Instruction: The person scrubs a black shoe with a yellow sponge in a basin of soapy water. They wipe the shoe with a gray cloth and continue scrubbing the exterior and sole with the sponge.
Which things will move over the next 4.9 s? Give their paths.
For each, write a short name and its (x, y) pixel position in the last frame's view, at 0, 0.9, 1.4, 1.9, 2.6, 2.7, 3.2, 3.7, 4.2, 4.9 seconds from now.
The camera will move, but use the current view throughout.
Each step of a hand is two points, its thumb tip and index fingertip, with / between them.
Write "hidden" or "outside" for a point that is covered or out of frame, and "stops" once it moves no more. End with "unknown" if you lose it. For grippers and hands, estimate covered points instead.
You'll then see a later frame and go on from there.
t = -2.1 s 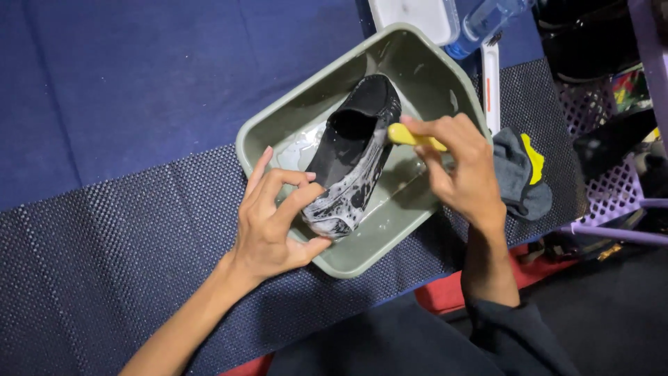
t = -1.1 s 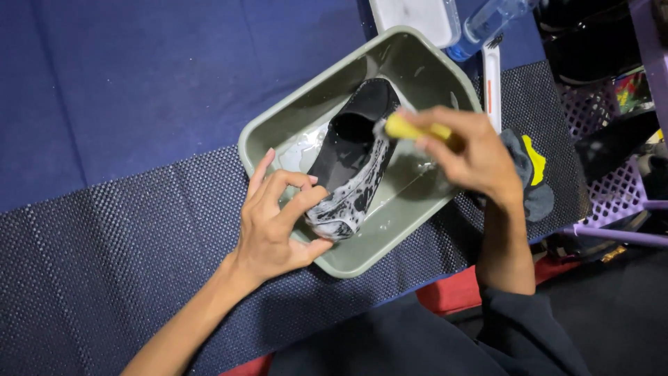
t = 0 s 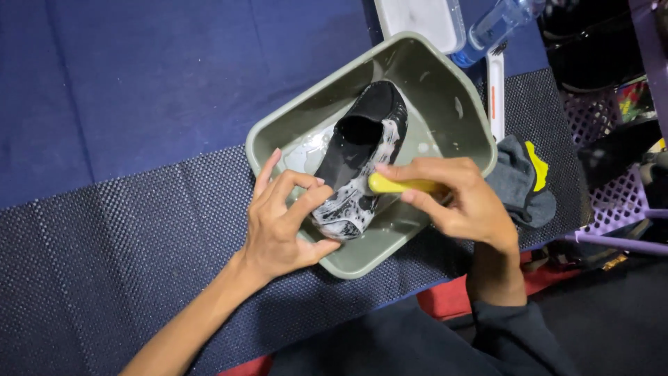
black slip-on shoe: (358, 161) (353, 164) (359, 162) (352, 163) stops
yellow-handled scrub brush: (407, 185) (409, 171) (386, 200) (392, 200) (398, 194) (398, 186) (418, 154) (427, 135) (430, 132) (432, 124)
left hand: (347, 234)/(330, 194) (347, 233)/(323, 193) (348, 231)/(333, 194) (347, 230)/(321, 189) (350, 227)/(307, 182) (349, 226)/(304, 181) (348, 229)/(302, 183) (345, 230)/(305, 186) stops
right hand: (407, 178)/(392, 155) (400, 175)/(392, 157) (379, 199)/(368, 178) (392, 202)/(383, 190) (406, 189)/(380, 205) (398, 190)/(375, 200) (414, 169)/(411, 175) (418, 162)/(415, 159) (423, 160)/(420, 160) (417, 147)/(414, 143)

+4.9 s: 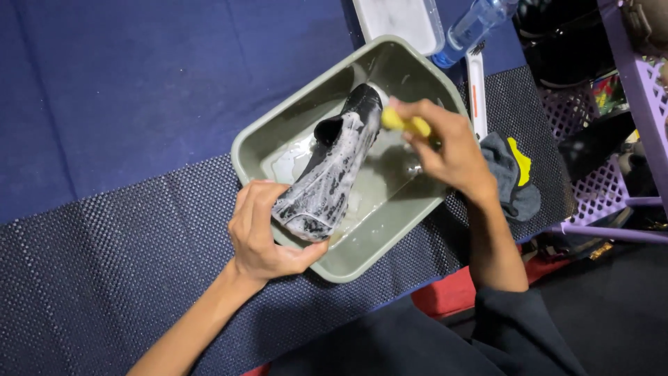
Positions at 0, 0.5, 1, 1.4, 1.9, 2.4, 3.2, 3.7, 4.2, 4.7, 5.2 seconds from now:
black slip-on shoe: (331, 166) (337, 162) (337, 164) (336, 165) (334, 165) (334, 163) (309, 149) (312, 151) (321, 158) (309, 154) (307, 150)
yellow-handled scrub brush: (412, 124) (415, 127) (412, 143) (415, 131) (413, 132) (414, 115) (411, 102) (409, 108) (405, 119) (397, 133) (389, 149)
left hand: (332, 233)/(289, 194) (320, 229)/(303, 195) (315, 228)/(308, 193) (315, 229)/(309, 194) (316, 228)/(300, 199) (319, 227)/(296, 200) (292, 202)/(249, 154) (296, 205)/(253, 160) (312, 215)/(272, 179) (305, 207)/(246, 165) (303, 203)/(240, 157)
right hand: (399, 147)/(397, 144) (402, 149)/(393, 130) (406, 153)/(396, 131) (409, 147)/(396, 123) (407, 144)/(393, 117) (408, 129)/(394, 104) (400, 122)/(394, 94) (399, 129)/(390, 100) (393, 131)/(385, 103) (387, 140)/(381, 117) (385, 146)/(382, 136)

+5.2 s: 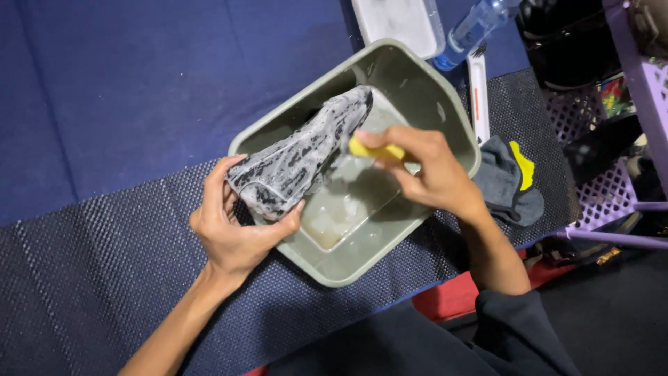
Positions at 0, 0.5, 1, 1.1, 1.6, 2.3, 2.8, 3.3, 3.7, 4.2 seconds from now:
black slip-on shoe: (303, 154) (306, 160) (316, 162) (318, 165) (327, 173) (337, 173) (339, 175) (333, 177) (332, 173) (334, 171)
yellow-handled scrub brush: (386, 153) (388, 150) (381, 162) (388, 150) (385, 204) (370, 229) (389, 228) (405, 207) (404, 224) (412, 219)
left hand: (299, 207)/(235, 161) (305, 215)/(248, 168) (316, 223)/(266, 179) (321, 226)/(270, 184) (333, 236)/(297, 196) (337, 237)/(324, 206) (334, 237)/(317, 205) (338, 245)/(313, 204) (331, 232)/(302, 200) (335, 236)/(296, 193)
right hand: (383, 149)/(379, 140) (374, 145)/(373, 126) (377, 150)/(373, 136) (382, 146)/(376, 128) (372, 209)/(360, 196) (361, 246)/(332, 244) (342, 252)/(326, 257) (368, 233)/(359, 236) (355, 250)/(352, 255) (355, 247)/(359, 249)

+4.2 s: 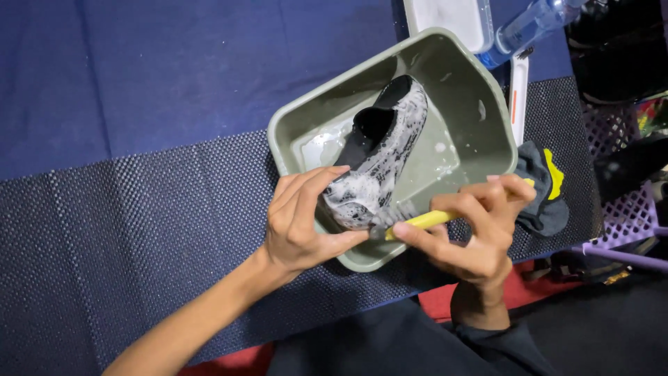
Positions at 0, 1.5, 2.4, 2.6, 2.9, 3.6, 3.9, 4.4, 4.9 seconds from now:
black slip-on shoe: (377, 156) (370, 143) (379, 139) (382, 140) (377, 135) (381, 133) (381, 136) (374, 141) (372, 144)
yellow-handled scrub brush: (453, 212) (430, 173) (448, 130) (435, 162) (435, 161) (437, 158) (460, 133) (461, 120) (451, 120)
left hand: (368, 222)/(336, 173) (365, 211)/(327, 166) (364, 207)/(345, 175) (364, 205)/(348, 175) (364, 202)/(351, 173) (358, 202)/(348, 174) (358, 205)/(341, 175) (346, 203)/(334, 175) (344, 206)/(330, 176)
right hand: (390, 234)/(395, 236) (421, 167)/(421, 164) (426, 147)/(435, 153) (418, 167)/(418, 159) (412, 184)/(418, 181) (418, 171)/(420, 164) (437, 153)/(441, 145) (438, 134)/(443, 109) (439, 125)/(440, 100)

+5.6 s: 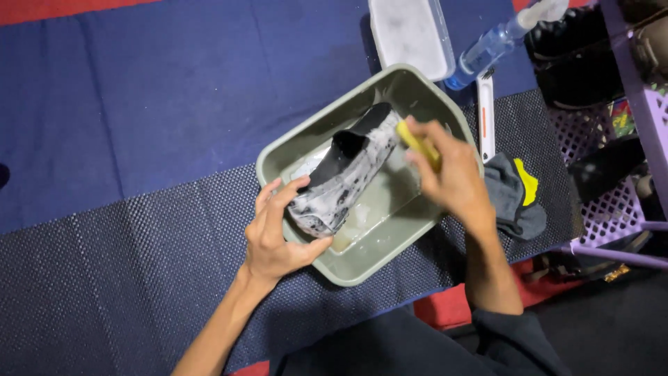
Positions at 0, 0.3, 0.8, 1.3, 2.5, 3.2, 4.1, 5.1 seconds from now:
black slip-on shoe: (344, 172) (336, 174) (327, 172) (327, 171) (353, 180) (379, 172) (407, 162) (405, 154)
yellow-handled scrub brush: (422, 146) (412, 151) (400, 154) (385, 183) (407, 172) (436, 212) (486, 238) (483, 224)
left hand: (335, 225)/(304, 195) (334, 225)/(291, 194) (325, 216)/(275, 192) (326, 220)/(276, 193) (354, 238)/(336, 209) (384, 234)/(385, 196) (411, 215)/(421, 176) (416, 203)/(398, 172)
right hand: (406, 157)/(404, 131) (395, 158)/(398, 130) (385, 155)/(388, 134) (379, 180)/(379, 165) (399, 180)/(400, 162) (423, 218)/(407, 214) (439, 232)/(424, 226) (470, 222)/(421, 222)

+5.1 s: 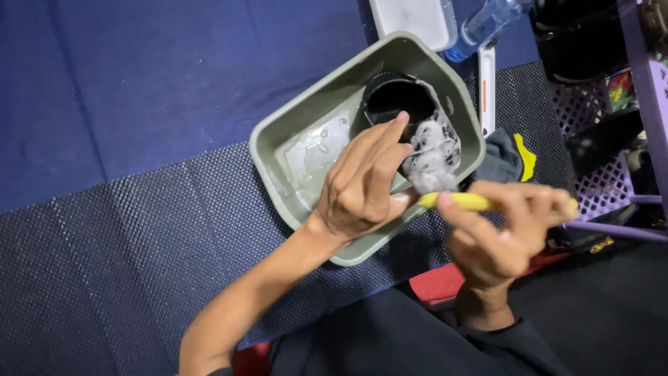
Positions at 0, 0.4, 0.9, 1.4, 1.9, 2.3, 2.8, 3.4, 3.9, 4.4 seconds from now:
black slip-on shoe: (411, 131) (398, 130) (376, 135) (376, 144) (364, 138) (353, 140) (360, 140) (363, 139) (358, 140) (360, 144)
yellow-handled scrub brush: (491, 204) (497, 195) (449, 192) (417, 211) (418, 186) (402, 177) (398, 170) (398, 164) (405, 154) (438, 134)
left hand: (423, 183)/(403, 150) (406, 171)/(375, 142) (361, 193)/(331, 139) (368, 205)/(346, 158) (346, 191)/(316, 155) (342, 192)/(299, 153) (344, 198)/(324, 165) (345, 199)/(329, 169) (336, 196)/(320, 166) (342, 205)/(324, 179)
right hand: (476, 201)/(426, 203) (464, 199)/(428, 201) (421, 197)/(394, 203) (387, 207)/(362, 218) (384, 220)/(365, 214) (385, 199)/(366, 194) (384, 238)/(349, 199) (380, 227)/(349, 190) (387, 164)/(378, 152) (423, 143)/(427, 125)

